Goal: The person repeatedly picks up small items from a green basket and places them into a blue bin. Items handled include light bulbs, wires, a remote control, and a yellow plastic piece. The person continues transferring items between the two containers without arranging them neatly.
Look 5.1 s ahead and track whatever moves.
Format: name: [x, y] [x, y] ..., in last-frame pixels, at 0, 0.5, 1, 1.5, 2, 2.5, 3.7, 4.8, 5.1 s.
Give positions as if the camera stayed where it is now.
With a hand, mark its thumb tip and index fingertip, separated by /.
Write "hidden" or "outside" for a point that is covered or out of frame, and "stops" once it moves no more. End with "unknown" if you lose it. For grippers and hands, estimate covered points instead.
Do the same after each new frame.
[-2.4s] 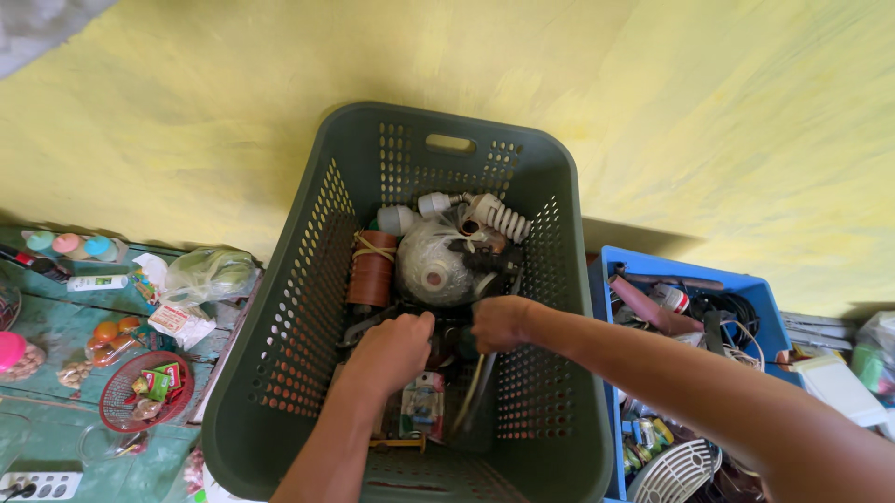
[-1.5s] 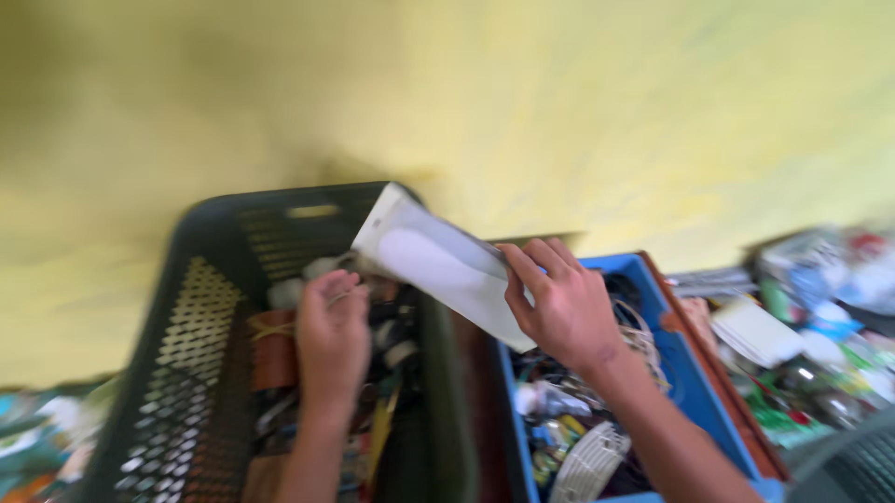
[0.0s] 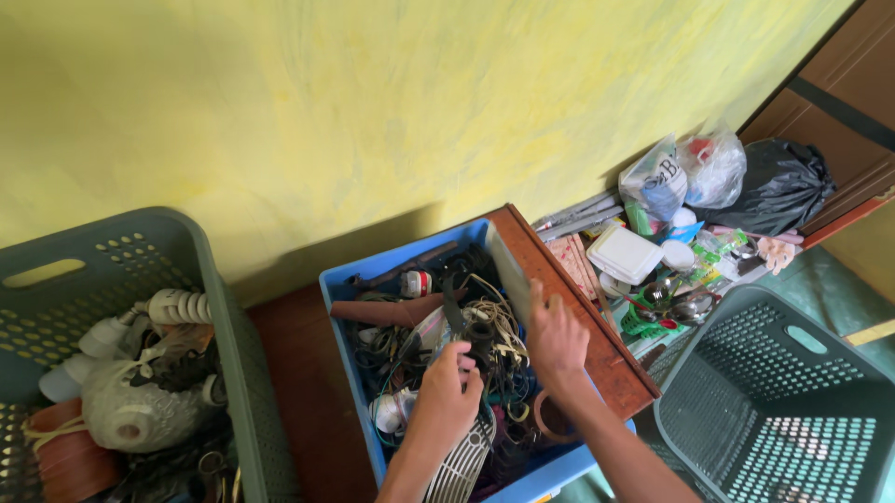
long flat white package: [512, 279] [509, 276] [577, 256] [564, 276] [564, 279] [564, 274] [548, 288] [537, 292] [538, 293]
left hand: [477, 372]/[467, 348] [486, 367]/[481, 345] [568, 379]/[554, 354] [548, 354]/[538, 342] [532, 319]/[534, 277] [532, 318]/[539, 318] [535, 339]/[530, 344] [535, 333]/[538, 327] [533, 315]/[536, 308]
right hand: [541, 315]/[539, 279] [536, 308]/[529, 290] [589, 293]/[602, 271] [583, 317]/[587, 311] [586, 320]/[593, 307] [583, 316]/[587, 309] [575, 329]/[567, 299] [556, 326]/[554, 315] [552, 328]/[553, 320]

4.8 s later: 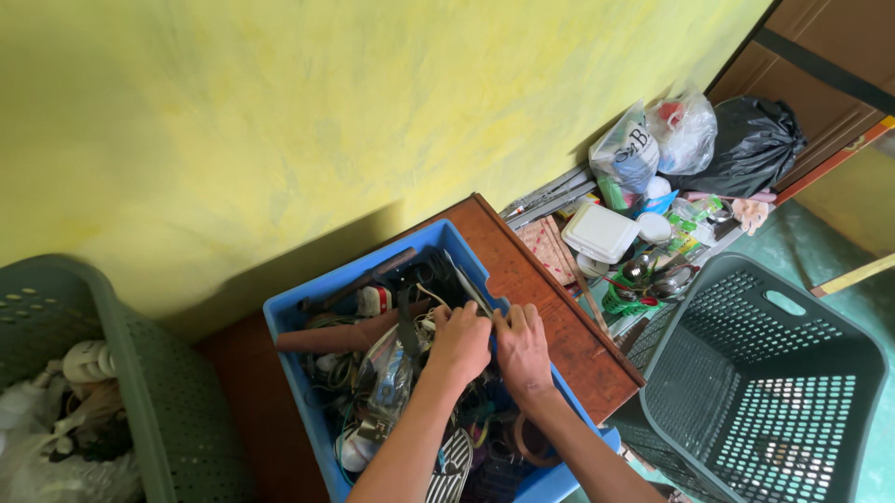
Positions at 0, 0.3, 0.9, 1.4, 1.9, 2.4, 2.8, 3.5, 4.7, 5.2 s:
long flat white package: [477, 299] [479, 298] [492, 352] stops
flat yellow plastic piece: hidden hidden outside outside outside outside outside outside [49, 438] [279, 369]
curved gold metal handle: hidden hidden hidden hidden hidden outside outside outside outside [284, 475]
round dark teal part: hidden hidden hidden hidden hidden outside outside hidden [416, 437] outside
white slotted plastic grille: [447, 468] [447, 468] [447, 468] [447, 468] [447, 468] [447, 468] [447, 468] [447, 468] [447, 468] [421, 482]
left hand: [480, 341]/[484, 333] [472, 326]/[475, 317] [289, 404]/[298, 384] outside outside outside outside outside outside/[29, 425] [214, 388]/[254, 361]
right hand: [501, 333]/[499, 321] [499, 334]/[499, 325] [345, 350]/[338, 335] outside outside outside outside [220, 475]/[226, 470] [441, 391]/[446, 382] [465, 462]/[462, 449]

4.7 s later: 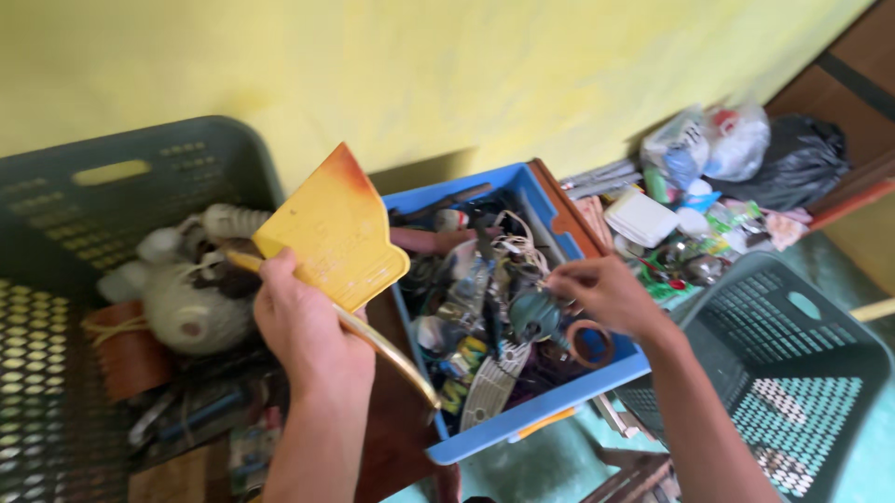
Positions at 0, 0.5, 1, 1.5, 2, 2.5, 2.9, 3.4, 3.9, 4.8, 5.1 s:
flat yellow plastic piece: [333, 235] [440, 242] [498, 245] [546, 206] [530, 216] [541, 217] stops
curved gold metal handle: [357, 327] [445, 316] [498, 311] [483, 315] [514, 320] [547, 231] [544, 241] [564, 257] stops
round dark teal part: [533, 313] [543, 386] stops
left hand: [279, 245]/[303, 232] [394, 247]/[414, 238] [463, 251]/[482, 247] [442, 253]/[465, 255] [460, 241]/[476, 251] [524, 220]/[525, 221] [507, 264]/[503, 252] [349, 267]/[361, 255] [107, 448]/[114, 433] [114, 462]/[124, 452] [113, 471]/[124, 456]
right hand: [550, 284]/[547, 284] [542, 362]/[537, 355] [553, 267]/[506, 267] [555, 213]/[558, 225] [521, 217]/[531, 196] [558, 245]/[556, 236] [548, 248]/[546, 260] [380, 236]/[371, 221] [208, 399]/[206, 395] outside/[278, 494] [289, 493]/[288, 486]

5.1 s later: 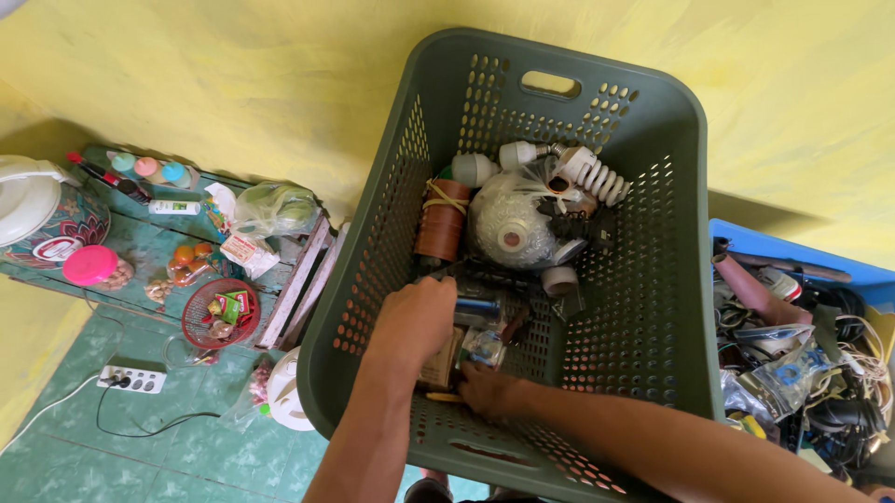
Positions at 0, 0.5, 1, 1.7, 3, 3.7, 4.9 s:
yellow T-shaped tool: [445, 397] [442, 378] [474, 335] [512, 282] [517, 254] outside [865, 442]
long black tool: hidden hidden hidden hidden [497, 272] [770, 265] [846, 307]
left hand: [434, 309]/[440, 302] [437, 307]/[443, 299] [443, 312]/[445, 306] [440, 315]/[445, 308] [487, 295]/[485, 240] [818, 322]/[794, 300] outside
right hand: [470, 402]/[466, 395] [442, 403]/[452, 391] [479, 338]/[487, 341] [510, 312]/[525, 316] [541, 290]/[554, 268] [887, 327]/outside outside

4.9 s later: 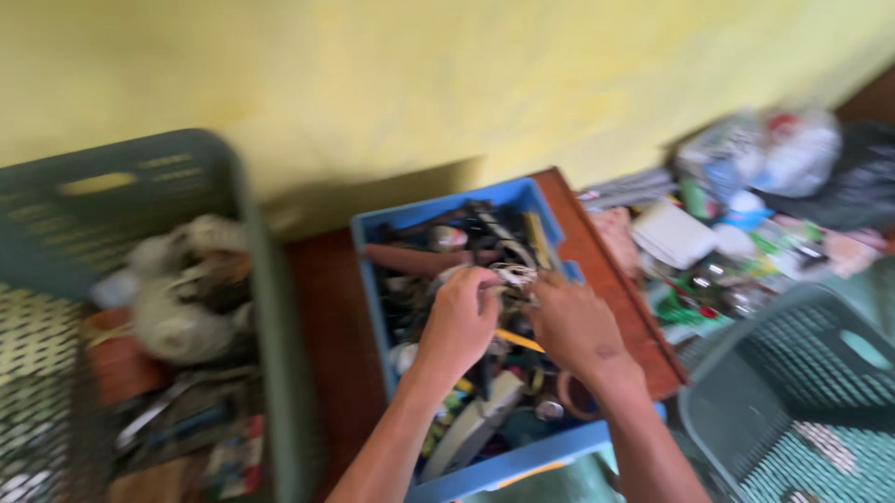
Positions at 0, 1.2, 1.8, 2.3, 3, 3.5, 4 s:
black adapter with cord: hidden [235, 297] outside outside outside outside [180, 365]
white tape roll: [260, 348] [260, 348] [260, 348] hidden hidden [133, 389] [403, 273]
left hand: [491, 288]/[493, 278] [93, 434]/[99, 419] outside outside outside outside [192, 359]/[175, 327]
right hand: [525, 310]/[525, 293] [249, 312]/[252, 273] [110, 366]/[102, 365] [302, 358]/[304, 351] [273, 372]/[273, 352] [155, 410]/[176, 376] [388, 294]/[416, 276]

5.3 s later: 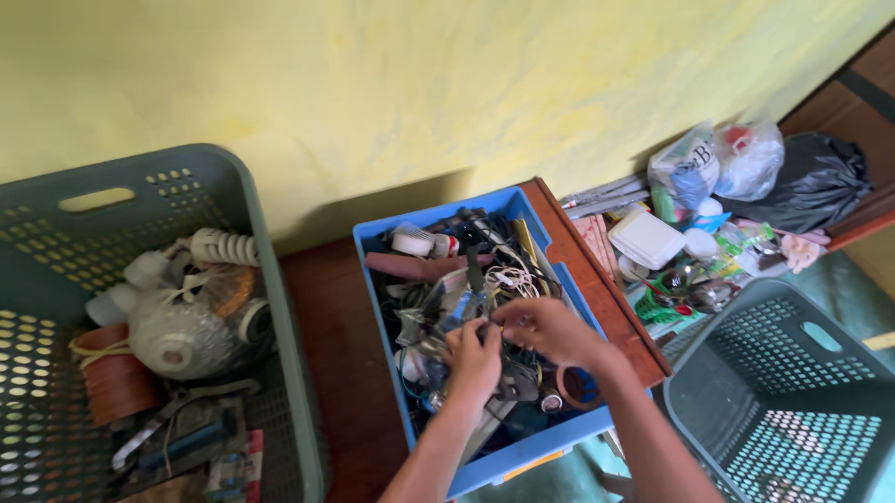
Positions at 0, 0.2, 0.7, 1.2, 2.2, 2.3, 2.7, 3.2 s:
blue plastic bin: [489, 335] [489, 335] [489, 335] [489, 335] [496, 338] [493, 341] [487, 347] [596, 365]
black adapter with cord: [487, 335] [492, 346] [487, 337] [495, 347] [512, 368] stops
left hand: [497, 327]/[483, 316] [485, 358]/[467, 326] [484, 346]/[471, 319] [413, 340]/[382, 316] [399, 335]/[394, 346] [394, 333]/[390, 344] [397, 337]/[388, 350] [503, 316]/[487, 322]
right hand: [503, 334]/[495, 316] [501, 368]/[490, 337] [493, 367]/[480, 319] [474, 349]/[482, 295] [566, 288]/[572, 293] [567, 295]/[570, 298] [576, 335]/[572, 349] [723, 420]/[707, 432]

